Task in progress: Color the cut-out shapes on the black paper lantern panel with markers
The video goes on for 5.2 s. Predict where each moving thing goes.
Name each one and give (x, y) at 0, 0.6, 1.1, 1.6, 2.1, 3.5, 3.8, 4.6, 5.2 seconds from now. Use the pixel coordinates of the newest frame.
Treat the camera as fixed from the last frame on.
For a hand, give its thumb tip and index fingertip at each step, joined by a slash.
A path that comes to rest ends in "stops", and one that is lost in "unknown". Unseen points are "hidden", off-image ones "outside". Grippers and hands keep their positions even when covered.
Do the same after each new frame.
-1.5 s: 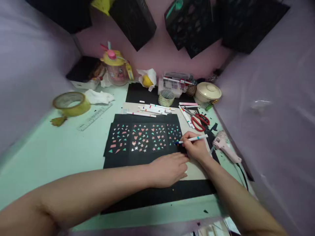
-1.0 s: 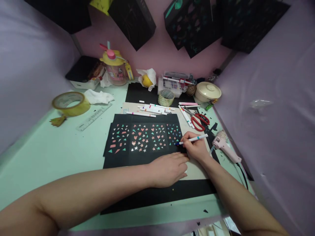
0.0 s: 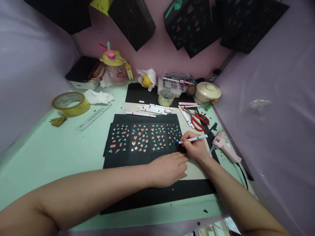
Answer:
white marker with blue tip: (193, 139) (195, 138) (201, 134) (196, 133) (195, 134) (193, 136) (192, 135) (197, 137) (203, 137)
light blue marker cap: hidden hidden (191, 198) (147, 126) hidden (122, 112) stops
left hand: (188, 176)/(185, 168) (189, 179)/(185, 172) (191, 202)/(180, 191) (148, 127)/(145, 129) (129, 108)/(134, 110) (100, 65)/(76, 65) (99, 63)/(75, 64) (169, 206)/(182, 170) (171, 208)/(178, 171)
right hand: (184, 139)/(182, 143) (186, 138)/(185, 142) (194, 129)/(188, 126) (192, 132)/(186, 131) (188, 133)/(185, 133) (185, 133)/(182, 133) (185, 134)/(182, 131) (188, 133)/(184, 129) (192, 131)/(189, 132)

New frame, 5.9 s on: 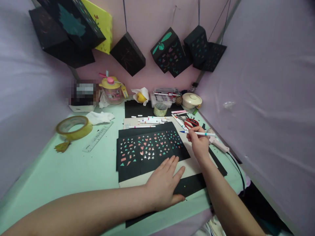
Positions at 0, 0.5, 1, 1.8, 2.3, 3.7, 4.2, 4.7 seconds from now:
white marker with blue tip: (198, 133) (187, 137) (182, 143) stops
right hand: (190, 131)/(190, 133) (179, 137)/(180, 140) (176, 144)/(175, 146) stops

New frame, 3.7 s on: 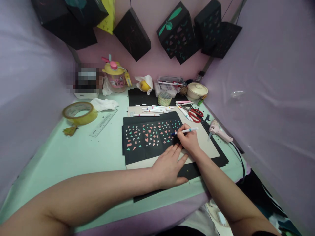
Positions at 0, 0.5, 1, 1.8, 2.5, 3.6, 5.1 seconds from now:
white marker with blue tip: (187, 131) (186, 131) (186, 131) (186, 131) (185, 131) (185, 131) (187, 113)
right hand: (179, 132)/(180, 134) (179, 132)/(180, 134) (179, 132)/(179, 134) (179, 132)/(179, 134) (178, 132)/(179, 134) (179, 132)/(179, 134) (179, 114)/(178, 115)

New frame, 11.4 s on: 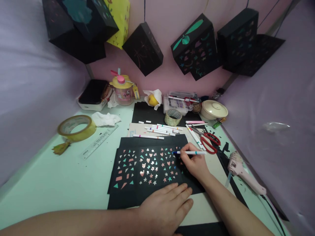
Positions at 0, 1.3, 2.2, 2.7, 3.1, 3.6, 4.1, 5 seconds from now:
white marker with blue tip: (190, 153) (189, 153) (190, 154) (192, 152) (199, 154) (185, 155) (184, 155) (183, 155)
right hand: (182, 152)/(183, 155) (181, 152)/(182, 156) (181, 152)/(183, 156) (184, 151)/(185, 155) (188, 149)/(187, 150) (177, 153)/(175, 155) stops

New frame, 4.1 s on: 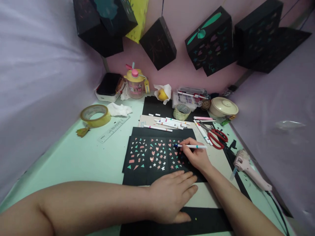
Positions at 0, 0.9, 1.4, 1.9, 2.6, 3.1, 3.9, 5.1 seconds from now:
white marker with blue tip: (191, 146) (190, 146) (190, 146) (191, 146) (191, 146) (191, 147) (191, 147) (199, 150)
right hand: (183, 145)/(181, 146) (183, 145)/(181, 146) (183, 145)/(181, 146) (183, 145)/(181, 147) (184, 146)/(182, 148) (184, 145)/(182, 148) (184, 144)/(182, 147) (189, 147)/(188, 149)

